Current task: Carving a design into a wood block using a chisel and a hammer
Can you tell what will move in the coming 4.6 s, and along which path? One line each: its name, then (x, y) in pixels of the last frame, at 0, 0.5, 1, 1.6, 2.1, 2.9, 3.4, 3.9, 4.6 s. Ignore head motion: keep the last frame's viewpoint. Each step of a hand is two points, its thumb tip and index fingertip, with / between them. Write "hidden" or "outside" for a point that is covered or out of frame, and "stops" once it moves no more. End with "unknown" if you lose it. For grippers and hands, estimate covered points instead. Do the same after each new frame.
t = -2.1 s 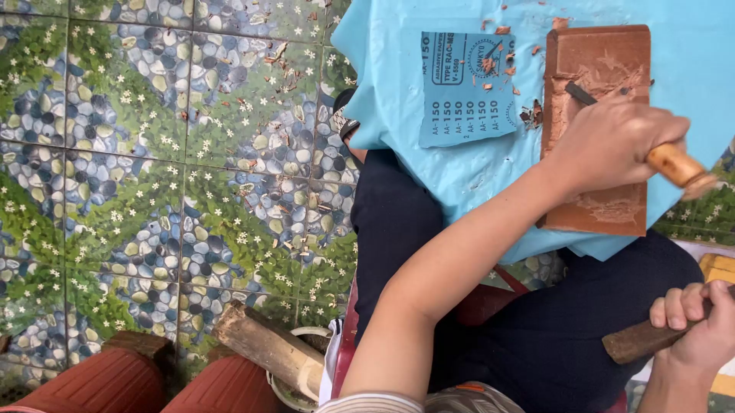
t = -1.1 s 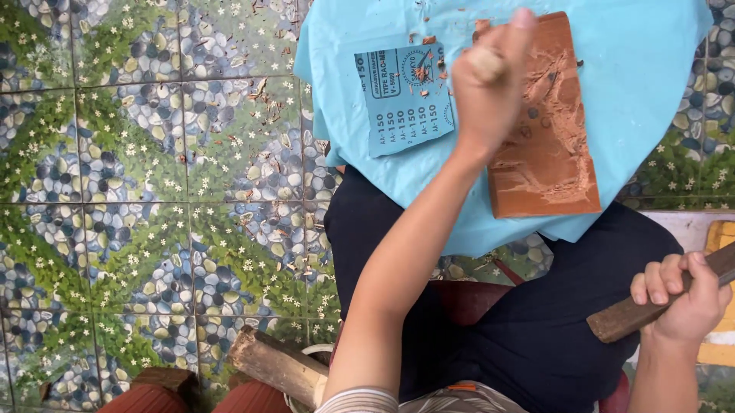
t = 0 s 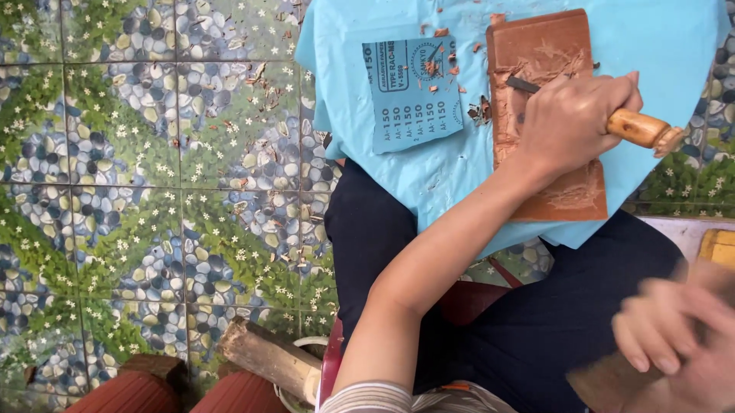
wooden-handled chisel: (597, 115) (589, 114) (583, 118) (463, 74) (480, 81) (483, 85) (479, 85) (472, 83) (479, 85)
claw hammer with dark wooden handle: (689, 327) (709, 333) (700, 338) outside outside (730, 263) (733, 264) (732, 265) (724, 265)
left hand: (632, 91)/(615, 115) (612, 99)/(612, 113) (629, 105)/(596, 124) (489, 72)/(464, 75) (482, 71)/(485, 78) (490, 62)/(495, 75) (485, 69)/(491, 68) (481, 64)/(480, 69) (485, 66)/(486, 85)
right hand: (671, 285)/(672, 312) outside/(725, 311) outside (710, 261)/(702, 275) (713, 261)/(701, 275) (704, 254)/(695, 271) stops

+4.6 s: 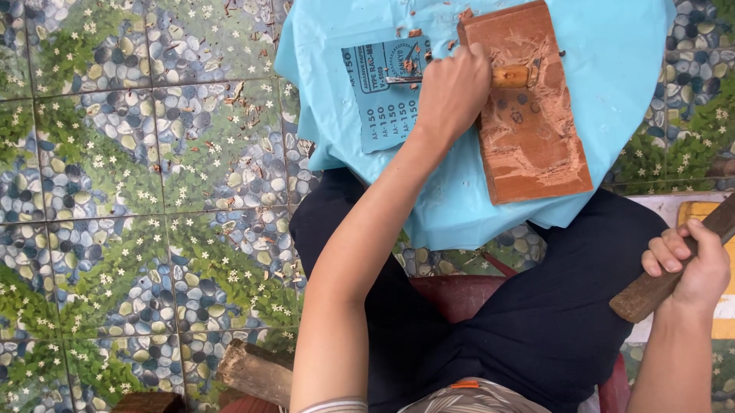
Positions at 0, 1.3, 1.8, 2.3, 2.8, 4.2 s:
wooden-handled chisel: (464, 78) (470, 72) (463, 72) (452, 42) (450, 61) (446, 67)
claw hammer with dark wooden handle: (710, 229) (596, 101) (588, 104) (585, 100) (581, 98) (578, 99)
left hand: (468, 59)/(471, 77) (480, 69)/(475, 68) (465, 61)/(470, 71) (453, 39)/(461, 29) (460, 64)/(451, 61) (464, 68)/(455, 75)
right hand: (691, 222)/(686, 237) (533, 139)/(611, 131) (531, 135)/(599, 131) (528, 136)/(594, 124) (529, 136)/(593, 117) (528, 135)/(588, 116)

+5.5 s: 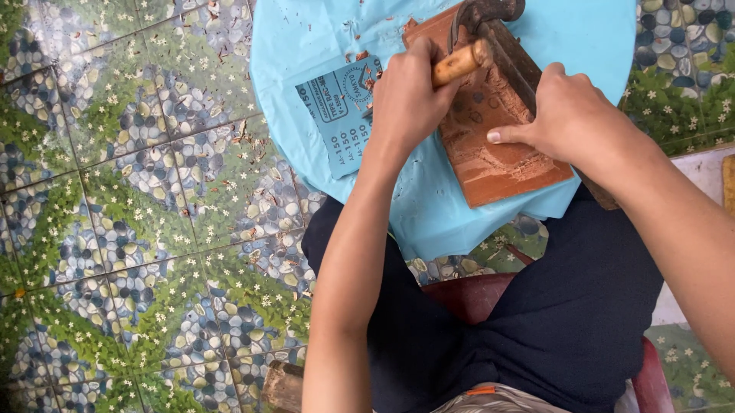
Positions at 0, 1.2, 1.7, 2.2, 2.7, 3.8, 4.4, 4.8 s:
wooden-handled chisel: (427, 78) (404, 62) (399, 71) (414, 74) (416, 79) (421, 76) (365, 67) (398, 76)
claw hammer with dark wooden handle: (532, 89) (533, 90) (533, 89) (543, 80) (543, 82) (546, 80) (541, 84) (542, 86)
left hand: (450, 78)/(432, 70) (417, 49)/(418, 44) (419, 67)/(425, 63) (428, 68)/(436, 54) (421, 69)/(438, 61) (422, 67)/(434, 55) (382, 58)/(386, 29) (407, 66)/(421, 56)
right hand: (490, 140)/(550, 99) (489, 139)/(551, 101) (489, 137)/(551, 105) (500, 131)/(561, 85) (504, 121)/(559, 95) (506, 121)/(562, 90) (494, 138)/(559, 94) (492, 135)/(557, 100)

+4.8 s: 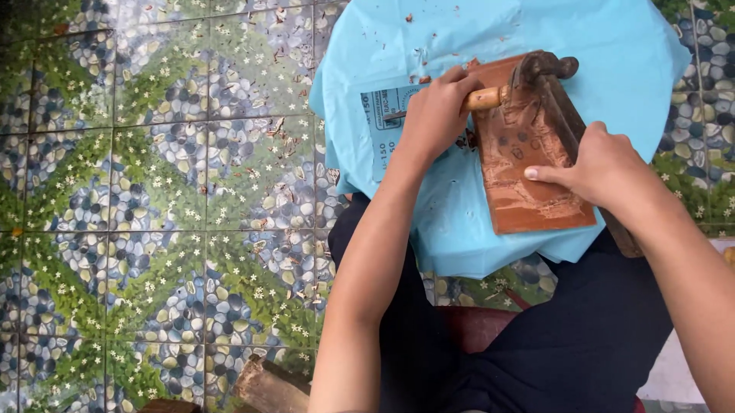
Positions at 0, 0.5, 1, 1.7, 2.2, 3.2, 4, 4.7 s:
wooden-handled chisel: (452, 104) (454, 105) (462, 110) (465, 112) (457, 95) (464, 109) (463, 108) (473, 111)
left hand: (462, 97)/(476, 92) (466, 97)/(470, 97) (460, 109)/(467, 103) (467, 110)/(470, 105) (480, 77)/(466, 95) (468, 106)/(475, 105) (472, 105)/(477, 104) (477, 99)/(483, 99)

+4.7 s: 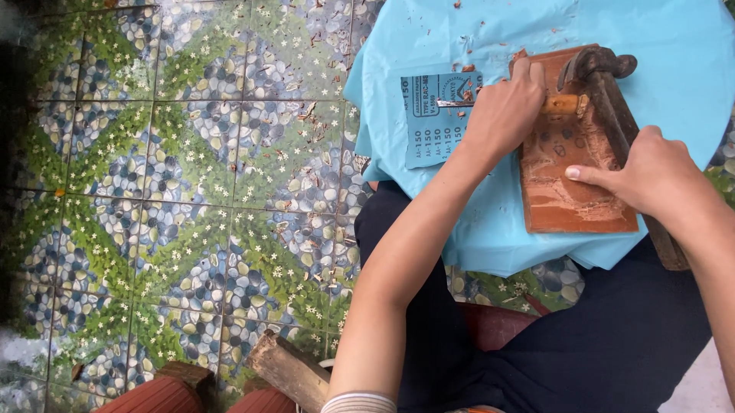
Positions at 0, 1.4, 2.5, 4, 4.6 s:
left hand: (520, 92)/(527, 91) (529, 104)/(529, 85) (514, 89)/(521, 82) (517, 96)/(520, 90) (526, 97)/(521, 87)

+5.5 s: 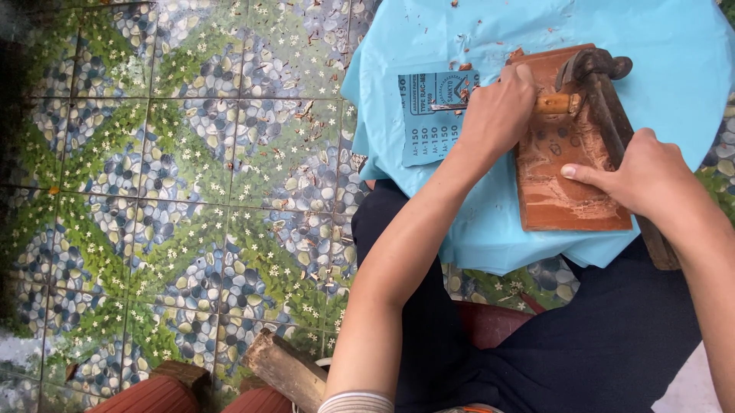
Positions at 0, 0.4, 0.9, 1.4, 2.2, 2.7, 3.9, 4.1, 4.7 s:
wooden-handled chisel: (508, 106) (492, 87) (502, 100) (468, 66) (500, 94) (509, 98) stops
left hand: (509, 91)/(517, 93) (510, 80)/(509, 74) (512, 102)/(525, 98) (482, 56)/(488, 42) (510, 92)/(520, 89) (518, 91)/(525, 87) (517, 82)/(522, 83) (511, 87)/(518, 84) (510, 91)/(520, 87)

